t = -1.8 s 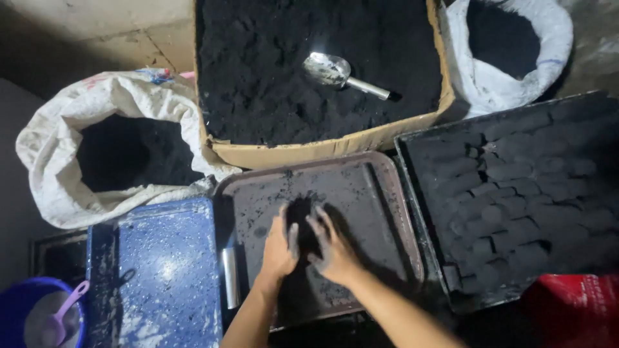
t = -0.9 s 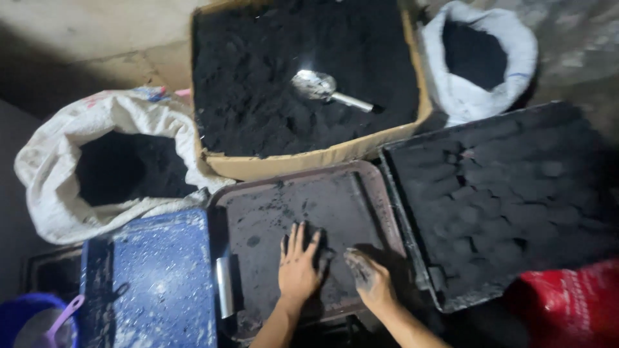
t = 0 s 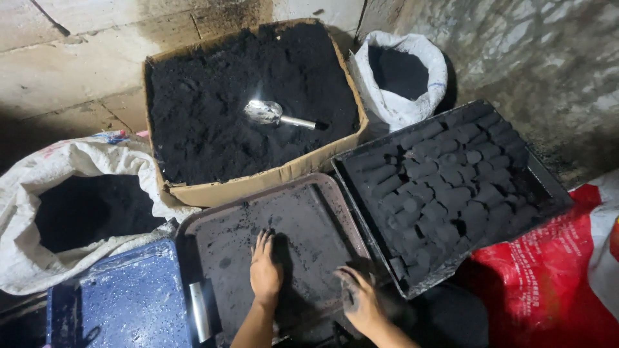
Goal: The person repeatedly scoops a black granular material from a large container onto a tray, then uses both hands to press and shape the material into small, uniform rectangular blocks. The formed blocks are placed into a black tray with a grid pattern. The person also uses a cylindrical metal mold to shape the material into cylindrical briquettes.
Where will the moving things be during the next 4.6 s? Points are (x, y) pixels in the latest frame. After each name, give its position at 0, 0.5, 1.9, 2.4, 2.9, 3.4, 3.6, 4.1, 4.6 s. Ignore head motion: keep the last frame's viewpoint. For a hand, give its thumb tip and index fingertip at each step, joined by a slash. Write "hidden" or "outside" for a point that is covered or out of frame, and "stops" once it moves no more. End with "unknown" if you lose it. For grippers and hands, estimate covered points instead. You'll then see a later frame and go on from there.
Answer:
clump of black charcoal mixture: (278, 251) (271, 251) (264, 250) (269, 250) (270, 259) (275, 255) stops
left hand: (274, 256)/(272, 234) (271, 255)/(271, 230) (261, 256)/(263, 239) (269, 269)/(268, 244) (278, 282)/(251, 245) (278, 261)/(276, 242) (284, 259)/(275, 242) (283, 256)/(269, 237) (265, 253)/(266, 238)
right hand: (347, 287)/(335, 271) (413, 216)/(396, 192) (282, 261)/(269, 249) (288, 266)/(270, 254) (289, 261)/(281, 242) (329, 246)/(316, 234) (402, 215)/(393, 208) (431, 205)/(427, 198) (296, 265)/(286, 246)

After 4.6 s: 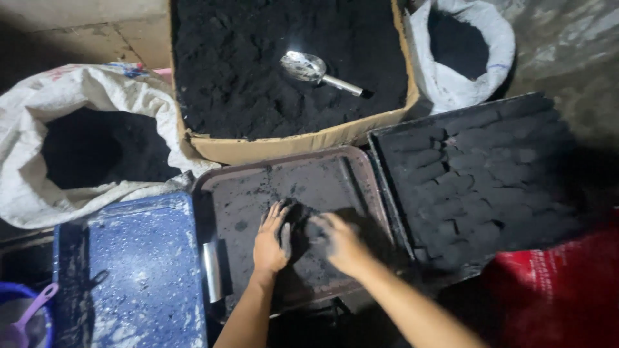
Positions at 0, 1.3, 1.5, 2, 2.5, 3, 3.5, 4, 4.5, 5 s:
clump of black charcoal mixture: (298, 228) (302, 228) (299, 227) (293, 227) (286, 232) (288, 229) (282, 228) (281, 231) (279, 234) (281, 223)
left hand: (287, 224)/(289, 207) (304, 243)/(298, 222) (288, 241)/(289, 217) (278, 237)/(273, 215) (280, 237)/(278, 215) (279, 236)/(280, 216) (280, 241)/(272, 205) (271, 228)/(277, 218) (269, 248)/(269, 213) (281, 242)/(273, 206)
right hand: (318, 241)/(311, 221) (460, 249)/(446, 224) (459, 250)/(444, 224) (317, 237)/(317, 224) (298, 247)/(292, 220) (302, 246)/(294, 222) (299, 235)/(284, 212) (290, 235)/(282, 214) (299, 233)/(281, 216) (288, 222)/(282, 207)

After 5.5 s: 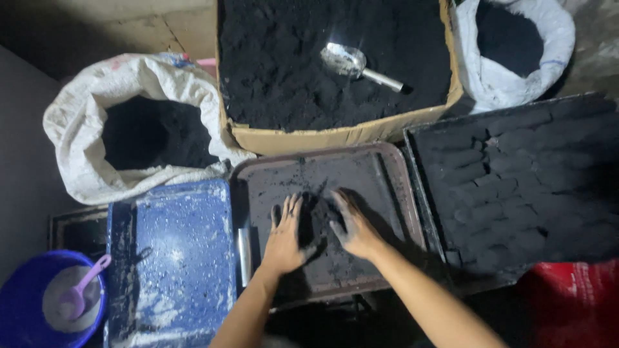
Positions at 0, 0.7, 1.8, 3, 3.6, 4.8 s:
clump of black charcoal mixture: (313, 218) (333, 217) (336, 217) (338, 218) (324, 218) (327, 223)
left hand: (315, 246)/(302, 199) (325, 232)/(329, 201) (344, 224)/(328, 195) (345, 223)/(334, 195) (324, 215)/(323, 199) (319, 215)/(327, 199)
right hand: (333, 221)/(333, 194) (344, 211)/(341, 201) (549, 249)/(572, 242) (444, 238)/(431, 220) (329, 221)/(325, 204) (335, 228)/(327, 212)

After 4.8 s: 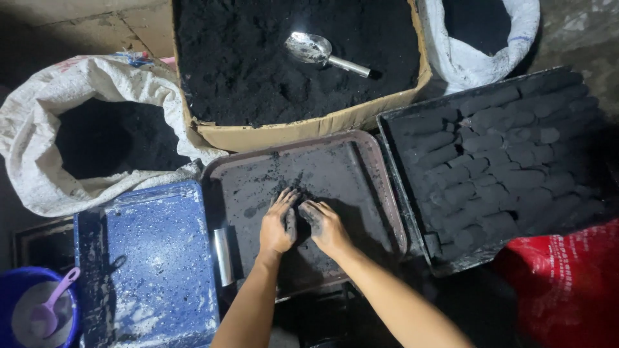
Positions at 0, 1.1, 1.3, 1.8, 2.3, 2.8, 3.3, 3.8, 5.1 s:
clump of black charcoal mixture: (301, 217) (303, 213) (305, 212) (306, 213) (310, 215) (312, 215) (311, 216) (311, 215) (297, 204)
left hand: (292, 209)/(299, 193) (299, 213)/(302, 195) (303, 216)/(303, 192) (304, 219)/(304, 195) (310, 218)/(307, 194) (298, 219)/(307, 197) (303, 217)/(303, 197) (306, 214)/(303, 196) (291, 200)/(301, 191)
right hand: (311, 221)/(300, 206) (309, 225)/(306, 209) (310, 216)/(306, 204) (308, 222)/(310, 220) (342, 244)/(333, 225) (368, 266)/(361, 246) (497, 219)/(507, 210) (490, 194)/(520, 192) (303, 195)/(305, 195)

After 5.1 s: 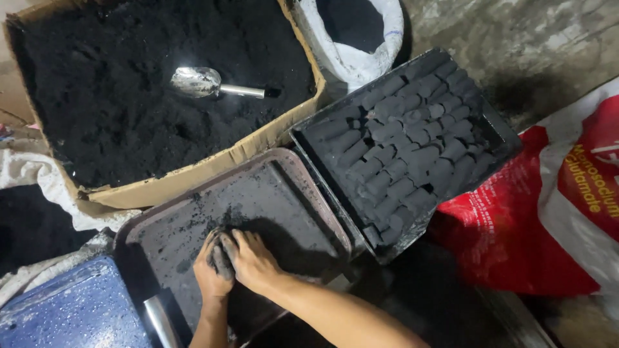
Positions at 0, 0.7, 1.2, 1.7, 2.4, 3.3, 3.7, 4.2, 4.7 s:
clump of black charcoal mixture: (224, 247) (230, 248) (230, 251) (242, 248) (225, 254) (215, 254) (222, 252) (214, 250) (222, 257)
left hand: (215, 246)/(227, 232) (222, 246)/(229, 234) (227, 261)/(224, 238) (246, 252)/(238, 234) (228, 276)/(205, 234) (203, 272)/(200, 247) (215, 246)/(215, 228) (213, 258)/(208, 239) (225, 320)/(196, 273)
right hand: (226, 237)/(232, 233) (239, 252)/(229, 243) (252, 258)/(227, 242) (253, 258)/(243, 233) (253, 258)/(238, 235) (230, 258)/(215, 236) (226, 289)/(226, 236) (231, 252)/(219, 236) (265, 258)/(265, 227)

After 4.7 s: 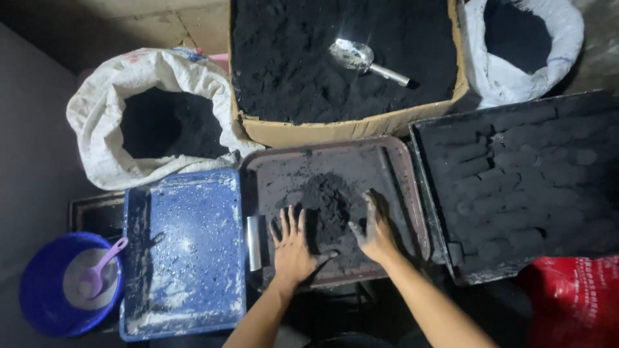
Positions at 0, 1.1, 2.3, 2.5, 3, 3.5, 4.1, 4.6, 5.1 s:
clump of black charcoal mixture: (327, 207) (323, 210) (323, 210) (322, 211) (312, 199) (316, 202) (318, 210) (321, 221) (316, 207)
left hand: (311, 258)/(302, 210) (322, 234)/(316, 188) (333, 257)/(302, 207) (334, 246)/(304, 199) (315, 199)/(310, 180) (314, 203)/(314, 190) (308, 178)/(316, 170) (323, 208)/(321, 197) (311, 203)/(311, 185)
right hand: (353, 226)/(364, 199) (332, 216)/(329, 189) (337, 251)/(345, 202) (332, 247)/(338, 203) (314, 204)/(309, 182) (320, 203)/(320, 193) (316, 191)/(314, 168) (330, 235)/(322, 197) (326, 206)/(312, 186)

